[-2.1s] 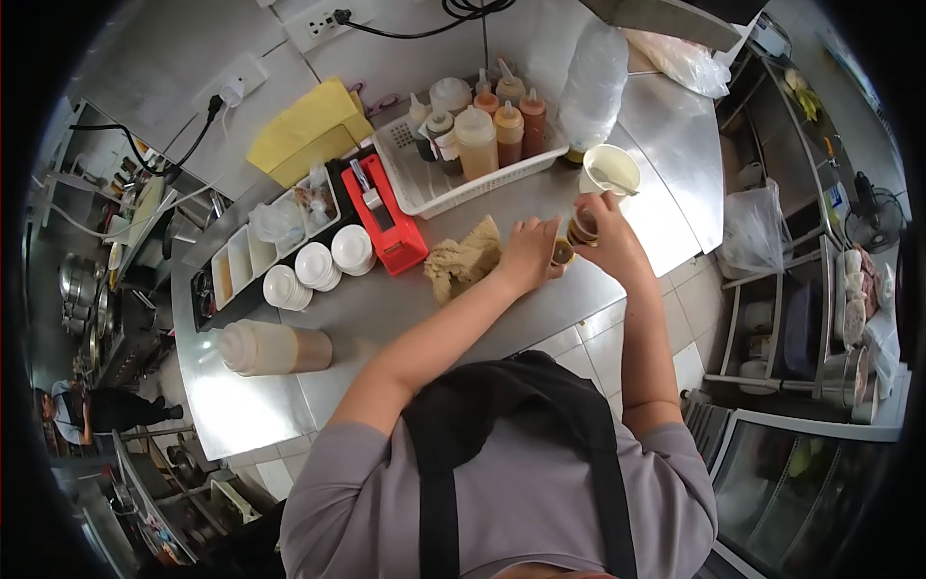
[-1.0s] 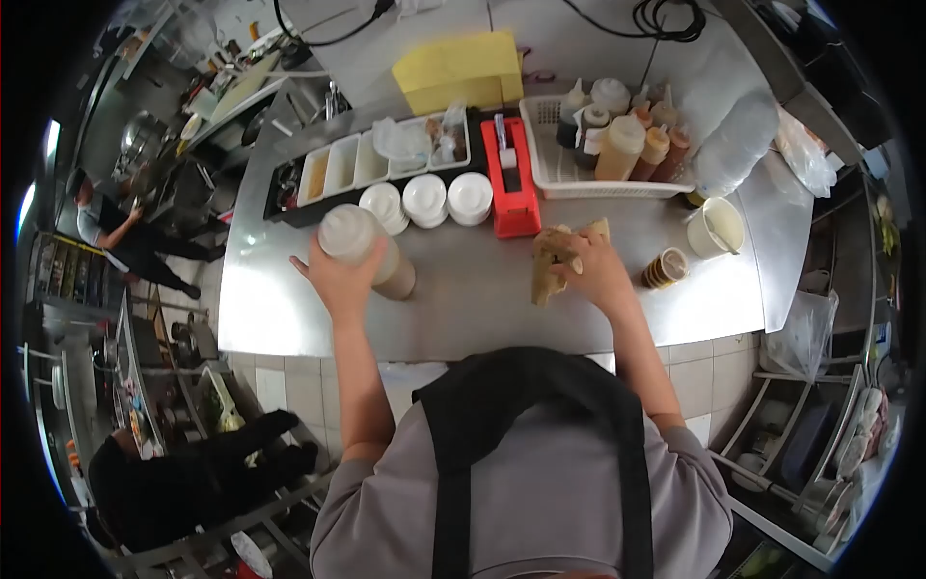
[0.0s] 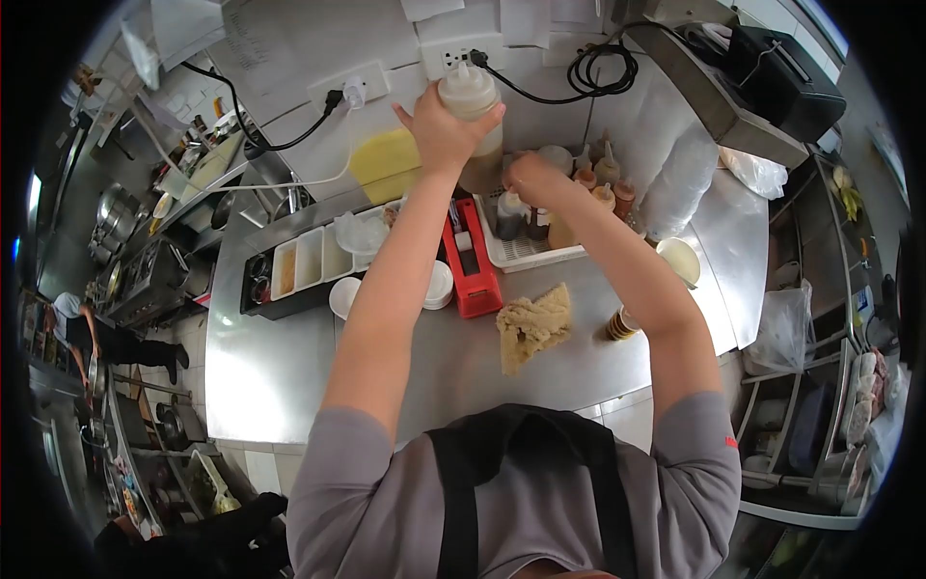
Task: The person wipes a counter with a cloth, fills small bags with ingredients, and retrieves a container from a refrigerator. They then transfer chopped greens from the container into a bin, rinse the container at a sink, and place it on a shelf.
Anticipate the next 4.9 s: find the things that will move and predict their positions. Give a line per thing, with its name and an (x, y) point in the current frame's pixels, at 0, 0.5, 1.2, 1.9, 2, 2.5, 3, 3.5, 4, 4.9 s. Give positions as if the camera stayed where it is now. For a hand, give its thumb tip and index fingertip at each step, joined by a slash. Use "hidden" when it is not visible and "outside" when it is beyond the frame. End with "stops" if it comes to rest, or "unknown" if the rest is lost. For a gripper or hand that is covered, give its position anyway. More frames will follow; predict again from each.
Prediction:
stack of small lidded sauce cups: (621, 324) (621, 324) (621, 324) (621, 324) (621, 324) (626, 321) (579, 317) (343, 365) (298, 356) (265, 361)
large translucent squeeze bottle: (473, 127) (510, 163) stops
crumpled tan cloth: (532, 326) (532, 326) (532, 326) (532, 326) (532, 326) (532, 326) (532, 326) (532, 326) (518, 323) (306, 432)
dark sauce bottle with white label: (540, 219) (540, 219) (545, 218) (567, 201) (577, 207) (573, 214) stops
medium squeeze bottle of amber sauce: (561, 227) (561, 227) (572, 218) (540, 202) stops
left hand: (505, 109)/(450, 80) (532, 155)/(490, 125) (550, 202)/(538, 185) (584, 179)/(564, 157) (594, 190)/(576, 168) (578, 226)/(557, 215) (518, 371)/(511, 348) (359, 382)/(322, 361) (317, 358)/(272, 351) (281, 365)/(239, 351)
right hand: (521, 185)/(515, 184) (566, 191)/(569, 161) (583, 239)/(589, 236) (599, 217)/(598, 208) (636, 231)/(637, 218) (612, 339)/(649, 296) (563, 337)/(588, 292) (351, 384)/(341, 339) (500, 321)/(519, 304) (317, 440)/(294, 430)

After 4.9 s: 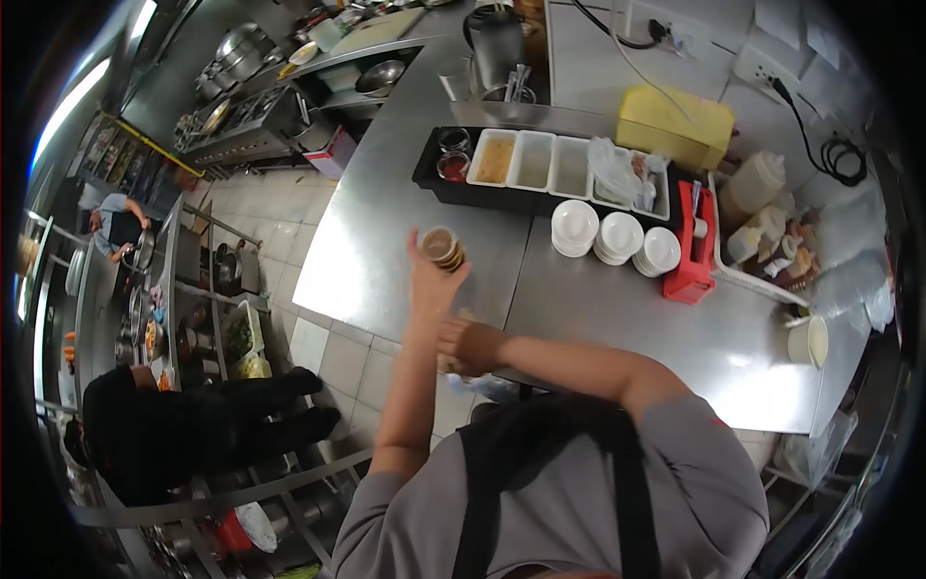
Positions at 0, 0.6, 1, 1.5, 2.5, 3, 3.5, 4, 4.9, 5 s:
stack of small lidded sauce cups: (441, 249) (508, 212) stops
crumpled tan cloth: (457, 347) (765, 350) (754, 360) (783, 391) (726, 331) stops
clear plastic bag with green bits: (613, 171) (613, 171) (613, 171) (613, 171) (615, 135) (465, 201) (418, 220) stops
small bag of dark brown ingredient: (651, 175) (651, 175) (651, 175) (651, 175) (651, 175) (648, 177) (689, 208) (624, 322) stops
clear bag for yellow ingredient: hidden hidden hidden hidden (606, 174) (606, 174) (606, 174) (619, 150) (559, 289) (558, 290)
left hand: (466, 261)/(414, 225) (546, 249)/(497, 223) (704, 340)/(714, 318) (731, 371)/(735, 354) (611, 121)/(604, 124) (467, 233)/(471, 205) (533, 208)/(535, 183) (608, 150)/(600, 137) (556, 284)/(551, 265) (550, 281)/(546, 266)
right hand: (460, 359)/(435, 338) (772, 340)/(785, 335) (761, 375)/(775, 350) (785, 390)/(796, 383) (715, 235)/(712, 217) (653, 168)/(655, 144) (691, 194)/(682, 178) (643, 170)/(633, 169) (664, 168)/(662, 163) (674, 167)/(673, 161)

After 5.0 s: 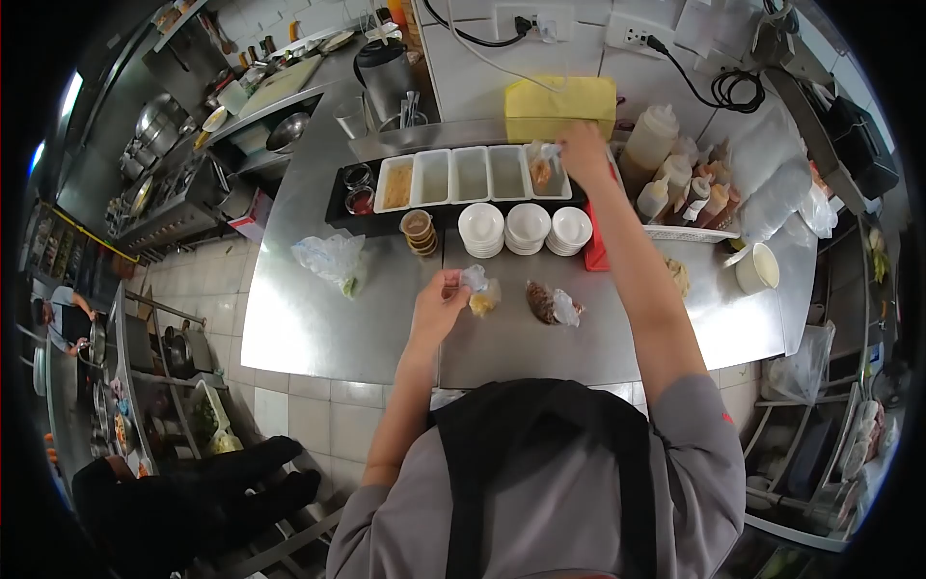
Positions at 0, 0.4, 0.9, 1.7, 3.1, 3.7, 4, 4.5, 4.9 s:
clear bag for yellow ingredient: (480, 292) (498, 290) (516, 293) (510, 317) (556, 268) (614, 222) (637, 206) (639, 169) (587, 150)
small bag of orange-brown ingredient: (544, 169) (605, 259) (604, 294) stops
left hand: (467, 284)/(461, 271) (476, 272)/(478, 273) (491, 274)/(486, 267) (502, 295)/(505, 294) (494, 248)/(497, 250) (548, 209)/(538, 205) (506, 169)/(513, 164) (520, 140)/(514, 135) (586, 148)/(578, 139)
right hand: (564, 148)/(562, 143) (629, 239)/(625, 223) (526, 287)/(528, 276) (523, 308)/(527, 299) (573, 277)/(566, 256) (639, 202)/(636, 200) (660, 197)/(663, 191) (667, 156)/(667, 156) (590, 113)/(595, 107)

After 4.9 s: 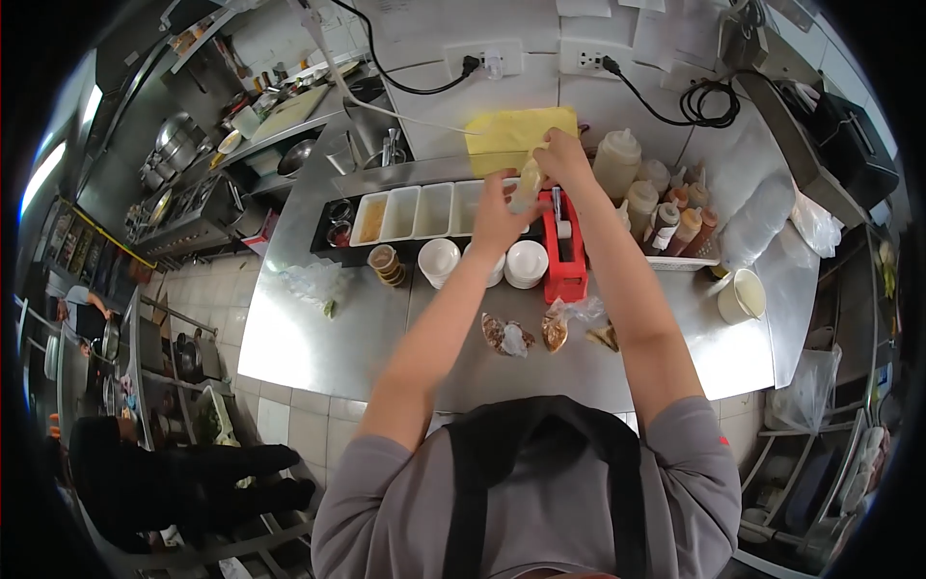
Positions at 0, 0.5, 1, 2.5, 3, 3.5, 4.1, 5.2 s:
clear bag for yellow ingredient: (527, 185) (510, 192) (505, 178) (570, 184) (692, 310) (677, 327) stops
left hand: (524, 184)/(519, 175) (493, 188)/(493, 182) (495, 175)/(484, 175) (496, 336)/(505, 323) (565, 325)/(562, 310) (637, 421)/(645, 414) (680, 519)/(673, 519) (748, 573)/(751, 559)
right hand: (536, 146)/(545, 139) (504, 156)/(510, 161) (512, 128)/(511, 125) (612, 165)/(615, 158) (720, 345)/(729, 335) (713, 501)/(734, 504) unknown

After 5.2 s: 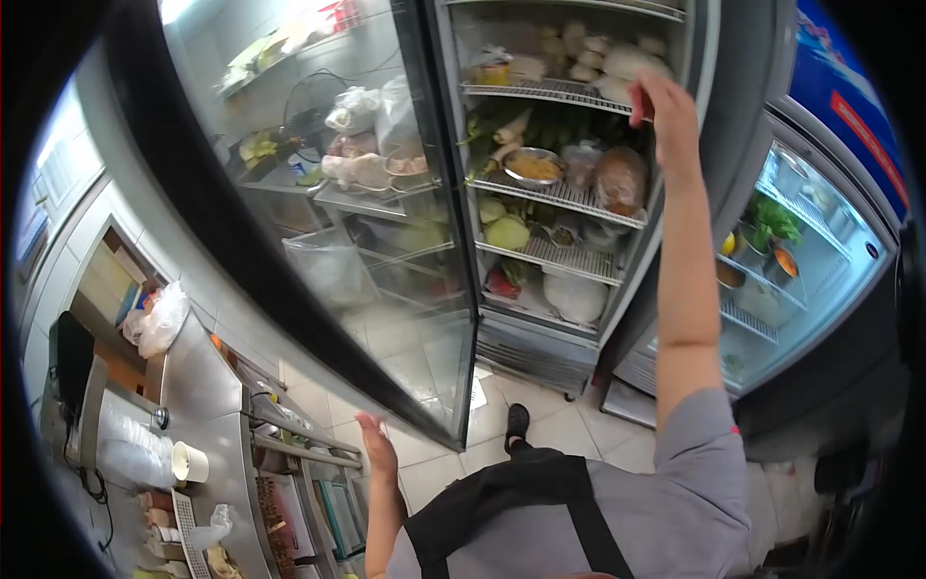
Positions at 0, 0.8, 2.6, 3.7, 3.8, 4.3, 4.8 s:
glass refrigerator door: (340, 217) (320, 286) stops
translucent plastic tub with blue label: hidden outside (413, 33) outside outside outside hidden
round yellow lid: hidden hidden (384, 5) outside outside outside hidden
left hand: (358, 412)/(364, 395) (264, 314)/(254, 304) (384, 31)/(340, 42) outside outside unknown
right hand: (641, 68)/(630, 87) outside outside outside outside unknown

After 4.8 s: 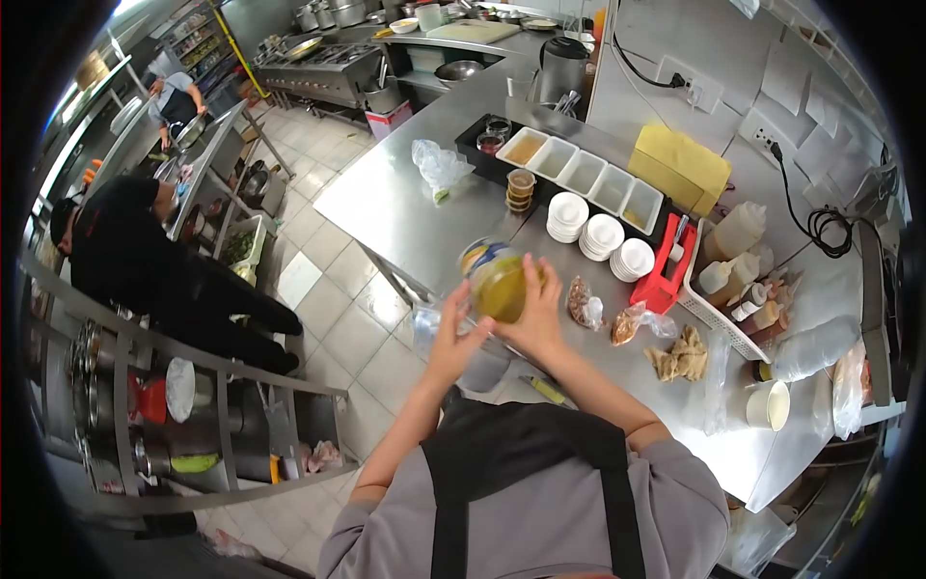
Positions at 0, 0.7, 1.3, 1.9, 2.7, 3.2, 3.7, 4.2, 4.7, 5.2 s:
translucent plastic tub with blue label: (493, 278) (497, 238) (587, 246) (622, 229) (619, 171) (619, 165) (662, 185) (604, 232) (482, 202) (397, 173)
round yellow lid: (502, 291) (461, 218) (556, 214) (529, 181) (469, 206) (462, 202) (471, 200) (480, 240) (478, 225) (477, 209)
left hand: (481, 319)/(458, 286) (450, 248)/(475, 172) (514, 173)/(521, 176) (496, 144)/(559, 173) (434, 185)/(486, 197) (426, 183)/(477, 193) (433, 179)/(487, 191) (465, 212)/(476, 224) (442, 179)/(482, 191) (350, 167)/(391, 167)
right hand: (491, 321)/(531, 253) (531, 233)/(493, 219) (584, 272)/(594, 236) (663, 255)/(638, 216) (624, 148)/(655, 146) (618, 142)/(651, 140) (689, 178)/(672, 179) (650, 216)/(609, 184) (563, 174)/(563, 180) (591, 193)/(600, 196)

